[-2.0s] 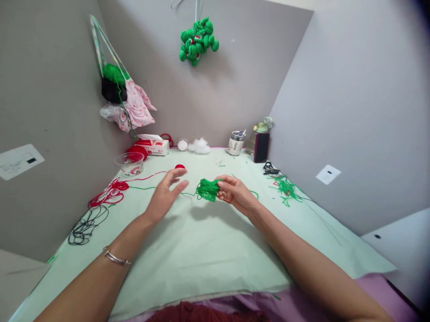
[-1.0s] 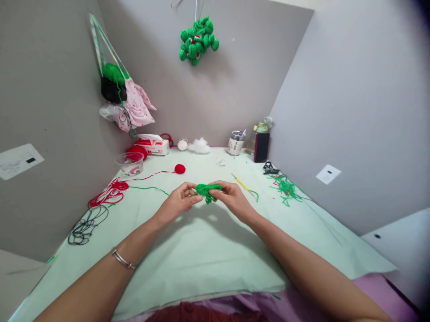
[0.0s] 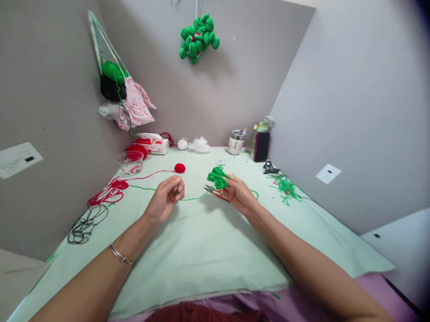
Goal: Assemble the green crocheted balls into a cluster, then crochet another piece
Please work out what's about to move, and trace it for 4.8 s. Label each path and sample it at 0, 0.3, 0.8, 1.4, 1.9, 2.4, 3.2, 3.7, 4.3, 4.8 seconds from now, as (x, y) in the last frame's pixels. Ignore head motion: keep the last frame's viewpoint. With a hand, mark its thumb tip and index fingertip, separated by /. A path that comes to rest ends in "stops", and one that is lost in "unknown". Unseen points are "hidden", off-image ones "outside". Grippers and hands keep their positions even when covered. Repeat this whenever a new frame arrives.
small green yarn bundle: (217, 177) (218, 177) (218, 178) (198, 185) (191, 181) (205, 198) (201, 192) (191, 189) (168, 180) (179, 175)
green yarn strand: (187, 199) (183, 199) (169, 191) (191, 214) (216, 185) (211, 189) (214, 182) (221, 178) (247, 171) (246, 177)
left hand: (182, 178)/(174, 190) (176, 175)/(174, 183) (163, 170)/(161, 170) (197, 187)/(196, 184) (189, 183)/(189, 181) (205, 197)/(205, 196) (197, 192)/(199, 190) (190, 186)/(191, 185) (173, 182)/(172, 180) (183, 173)/(182, 175)
right hand: (222, 177)/(219, 176) (221, 178)/(220, 174) (221, 178)/(220, 174) (209, 193)/(195, 193) (224, 182)/(223, 194) (209, 191)/(210, 189) (220, 182)/(219, 181) (233, 173)/(230, 168) (262, 159)/(264, 154) (259, 161)/(259, 155)

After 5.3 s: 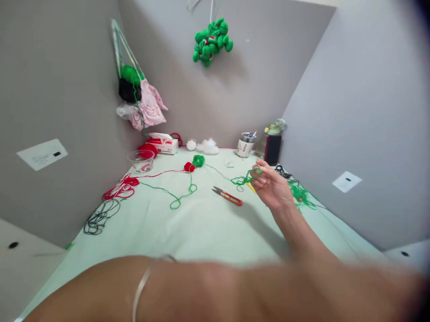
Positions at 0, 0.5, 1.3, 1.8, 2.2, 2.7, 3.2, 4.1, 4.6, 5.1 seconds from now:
orange thread snips: (228, 197) (228, 197) (228, 197) (228, 197) (228, 197) (228, 197) (228, 197) (239, 183) (251, 182) (251, 182)
green yarn strand: (247, 177) (246, 180) (265, 182) (255, 186) (208, 202) (215, 180) (222, 191) (211, 190) (213, 192) (213, 187)
right hand: (260, 170)/(259, 163) (253, 173)/(251, 166) (278, 169)/(277, 162) (273, 171)/(272, 163) (257, 169)/(252, 162) (234, 186)/(233, 193) (226, 191)/(226, 197) (241, 185)/(241, 187) (217, 197)/(211, 194) (225, 185)/(225, 192)

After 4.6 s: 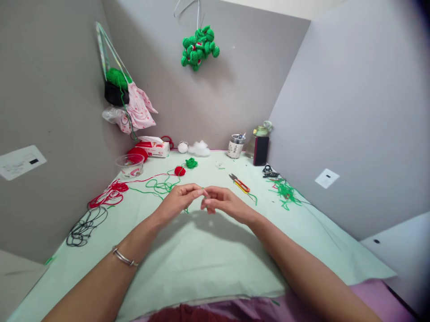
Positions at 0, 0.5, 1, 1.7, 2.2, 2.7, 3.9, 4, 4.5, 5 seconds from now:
yellow crochet hook: (242, 188) (242, 188) (242, 188) (242, 185) (242, 184) (221, 201) (207, 190) (206, 190) (220, 196) (229, 185)
green yarn strand: (204, 193) (204, 188) (208, 194) (195, 185) (200, 191) (198, 187) (186, 182) (186, 182) (193, 181) (201, 191)
left hand: (203, 189)/(204, 196) (186, 183)/(185, 178) (210, 195)/(210, 208) (198, 186)/(201, 188) (204, 193)/(209, 193) (204, 190)/(205, 188) (189, 178)/(188, 178) (188, 178)/(188, 178) (200, 186)/(202, 183) (211, 200)/(212, 186)
right hand: (208, 198)/(202, 195) (216, 186)/(216, 193) (209, 192)/(212, 202) (240, 189)/(240, 188) (246, 185)/(244, 185) (223, 202)/(222, 205) (225, 196)/(214, 188) (225, 203)/(212, 188) (217, 197)/(215, 202) (226, 186)/(223, 187)

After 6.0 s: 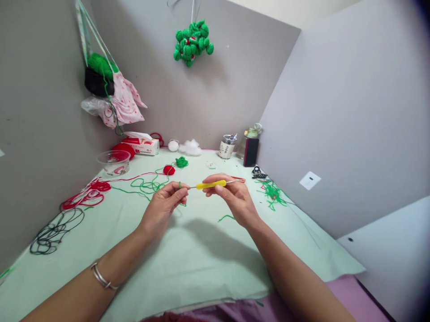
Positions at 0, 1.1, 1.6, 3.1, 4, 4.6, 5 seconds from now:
yellow crochet hook: (211, 184) (210, 194) (205, 193) (213, 186) (212, 189) stops
green yarn strand: (180, 185) (182, 188) (191, 195) stops
left hand: (189, 188)/(188, 190) (188, 190)/(186, 194) (196, 201)/(198, 192) (194, 196)/(196, 191) (197, 200)/(198, 195) (196, 199)/(198, 197) (197, 200)/(196, 202)
right hand: (217, 187)/(207, 183) (205, 194)/(205, 187) (196, 197)/(196, 201) (200, 193)/(202, 193) (197, 197)/(198, 200) (197, 197)/(199, 197) (195, 197)/(197, 200)

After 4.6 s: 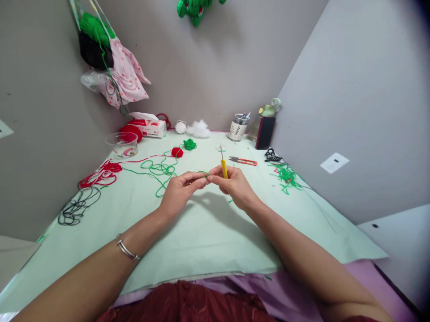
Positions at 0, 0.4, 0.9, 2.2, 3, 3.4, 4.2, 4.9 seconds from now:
yellow crochet hook: (224, 170) (222, 172) (221, 170) (232, 165) (220, 190) (222, 193) (233, 160) (246, 182)
green yarn strand: (205, 174) (203, 176) (203, 176) (201, 173) (197, 170) (197, 171) (204, 174) (213, 187)
left hand: (207, 179)/(208, 178) (207, 181)/(206, 183) (206, 180)/(203, 183) (204, 177)/(202, 180) (200, 173)/(202, 179) (199, 174)/(201, 180) (202, 173)/(204, 176) (214, 190)/(211, 197)
right hand: (207, 177)/(209, 178) (205, 178)/(207, 181) (206, 177)/(208, 179) (230, 157)/(218, 174) (212, 185)/(199, 176) (215, 184)/(197, 177) (225, 162)/(218, 167) (224, 183)/(216, 181)

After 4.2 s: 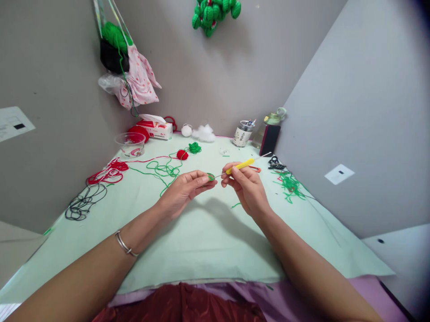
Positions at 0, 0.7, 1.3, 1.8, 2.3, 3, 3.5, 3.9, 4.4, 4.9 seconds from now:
yellow crochet hook: (241, 165) (254, 187) (254, 191) (264, 202) (263, 202) (253, 209) (255, 207) (254, 207) (253, 209) (257, 208)
green yarn strand: (211, 177) (222, 190) (227, 196) (219, 190) (218, 190) (220, 195) (220, 195) (217, 196) stops
left hand: (210, 177)/(211, 179) (222, 194)/(219, 200) (222, 204)/(226, 205) (211, 183)/(230, 190) (219, 192)/(222, 188) (227, 206)/(227, 186) (227, 203)/(228, 189) (227, 204)/(222, 180) (226, 208)/(213, 171) (225, 201)/(213, 173)
right hand: (233, 167)/(225, 171) (232, 187)/(224, 185) (239, 189)/(234, 186) (241, 197)/(235, 192) (240, 197)/(235, 193) (225, 204)/(225, 201) (228, 202)/(230, 200) stops

